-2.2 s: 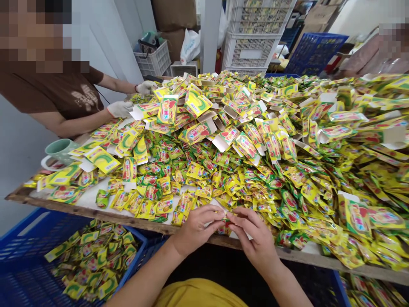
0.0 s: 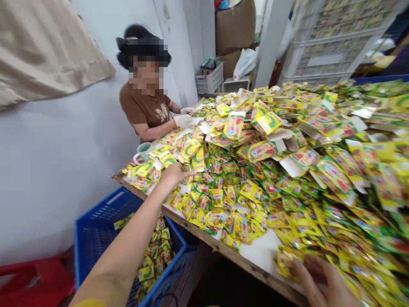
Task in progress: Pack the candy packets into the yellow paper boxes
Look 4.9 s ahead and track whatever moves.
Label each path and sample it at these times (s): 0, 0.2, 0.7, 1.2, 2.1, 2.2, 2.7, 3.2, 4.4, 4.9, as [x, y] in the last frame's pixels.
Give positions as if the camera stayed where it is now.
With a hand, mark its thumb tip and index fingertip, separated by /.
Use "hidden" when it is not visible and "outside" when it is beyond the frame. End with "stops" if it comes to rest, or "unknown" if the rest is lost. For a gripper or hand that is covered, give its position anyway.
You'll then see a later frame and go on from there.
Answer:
yellow paper candy box: [186, 178] [184, 171] [256, 228] [278, 240] [302, 271] [301, 271] [311, 276] [304, 270] [184, 273] hidden
bunch of yellow candy packets: [284, 257] [281, 254] [329, 261] [325, 265] [306, 259] [306, 259] hidden hidden hidden hidden
left hand: [190, 171]/[182, 171] [197, 175]/[183, 162] [252, 220]/[252, 223] [269, 232]/[274, 237] [325, 282]/[302, 274] [323, 280]/[305, 273] [309, 272]/[318, 269] [305, 258]/[305, 251] [198, 261]/[199, 256] [234, 263]/[240, 268]

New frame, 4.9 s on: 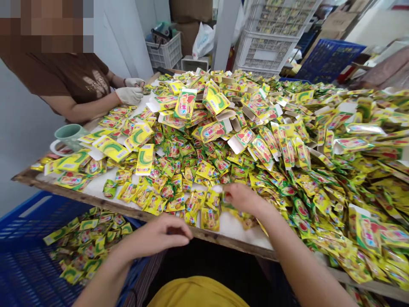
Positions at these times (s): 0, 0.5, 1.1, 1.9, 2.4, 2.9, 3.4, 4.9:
yellow paper candy box: [241, 140] [241, 140] [241, 140] [232, 207] [228, 216] [224, 223] [224, 224] [227, 226]
bunch of green and yellow candy packets: [228, 199] [224, 201] [218, 217] [265, 205] [246, 208] [233, 210] [224, 215] hidden
left hand: [189, 240]/[195, 242] [209, 214]/[214, 215] [233, 157]/[233, 152] [232, 221]/[234, 201] [235, 214]/[228, 205] [226, 216]/[221, 210] [228, 219]/[228, 211] [224, 224]/[231, 218]
right hand: [227, 197]/[225, 198] [225, 205]/[221, 197] [221, 223]/[218, 217] [257, 209]/[257, 203] [242, 209]/[241, 208] [237, 212]/[227, 208] [233, 215]/[230, 218] [239, 223]/[232, 216]

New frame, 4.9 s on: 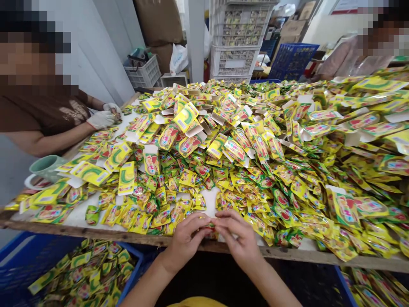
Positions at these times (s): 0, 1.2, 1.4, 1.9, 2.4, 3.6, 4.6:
yellow paper candy box: [235, 151] [235, 151] [235, 151] [245, 147] [221, 156] hidden [208, 220]
bunch of green and red candy packets: hidden [201, 218] [202, 214] [227, 230] hidden [214, 184] [206, 225]
left hand: [207, 229]/[213, 221] [194, 215]/[198, 211] [200, 219]/[203, 207] [248, 171]/[267, 150] [212, 175]/[224, 152] unknown
right hand: [221, 224]/[212, 219] [205, 214]/[200, 214] [205, 215]/[200, 212] [231, 226]/[234, 225] [236, 131]/[235, 132] [211, 183]/[210, 179] [216, 225]/[212, 226]

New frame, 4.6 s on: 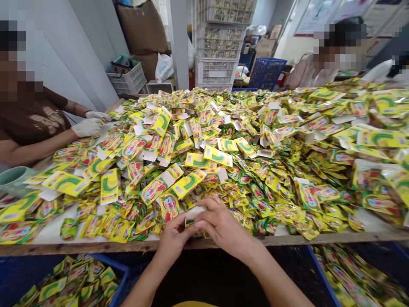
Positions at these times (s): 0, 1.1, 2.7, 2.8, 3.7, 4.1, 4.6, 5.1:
yellow paper candy box: [194, 218] [197, 226] hidden hidden hidden hidden hidden hidden
yellow paper candy box: [169, 207] [169, 207] [169, 207] [169, 207] [213, 214] [206, 223] [197, 226] [194, 223]
bunch of green and yellow candy packets: hidden hidden [283, 225] [257, 221] [232, 198] [216, 210] [203, 216] [194, 216]
right hand: [200, 220]/[196, 222] [205, 223]/[200, 218] [273, 222]/[276, 219] [259, 222]/[254, 220] [227, 204]/[229, 197] [214, 214]/[209, 213] [217, 218]/[202, 218] [201, 213]/[198, 218]

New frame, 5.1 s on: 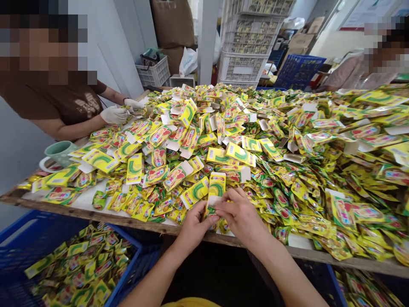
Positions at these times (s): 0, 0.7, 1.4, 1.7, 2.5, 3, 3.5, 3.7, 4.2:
yellow paper candy box: [212, 216] [217, 219] [221, 222] [213, 219] hidden hidden hidden hidden hidden
yellow paper candy box: [217, 187] [217, 187] [217, 187] [217, 187] [213, 197] [241, 195] [226, 205] [225, 208] [224, 211]
bunch of green and yellow candy packets: hidden hidden hidden [286, 233] [224, 221] [293, 201] [245, 202] [242, 207] [232, 204]
left hand: [219, 216]/[218, 209] [208, 209]/[210, 204] [206, 221]/[213, 216] [210, 223]/[222, 217] [201, 211]/[203, 200] [237, 204]/[235, 194] [222, 215]/[228, 193] [221, 211]/[225, 199] [224, 213]/[223, 205]
right hand: [220, 208]/[216, 212] [218, 208]/[213, 205] [224, 221]/[217, 215] [287, 234]/[281, 230] [229, 218]/[220, 218] [282, 204]/[283, 203] [243, 197]/[246, 204] [241, 204]/[246, 216] [232, 206]/[230, 206]

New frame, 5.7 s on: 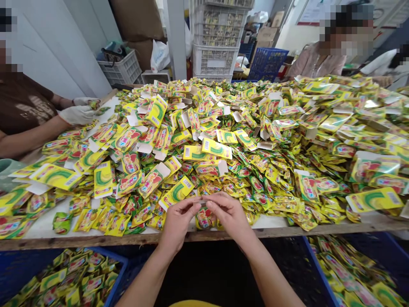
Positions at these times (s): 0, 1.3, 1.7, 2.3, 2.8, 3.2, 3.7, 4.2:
yellow paper candy box: [176, 194] [176, 194] [176, 195] [171, 206] [187, 210] [178, 220] [191, 207] [195, 212]
bunch of green and red candy packets: hidden [273, 186] [287, 188] [286, 190] [221, 220] [221, 218] [217, 220] [210, 199]
right hand: [208, 201]/[202, 197] [275, 191]/[275, 181] [281, 192]/[287, 182] [276, 186]/[278, 182] [231, 224]/[219, 222] [222, 219]/[220, 214] [222, 221]/[217, 217] [214, 198]/[208, 195]

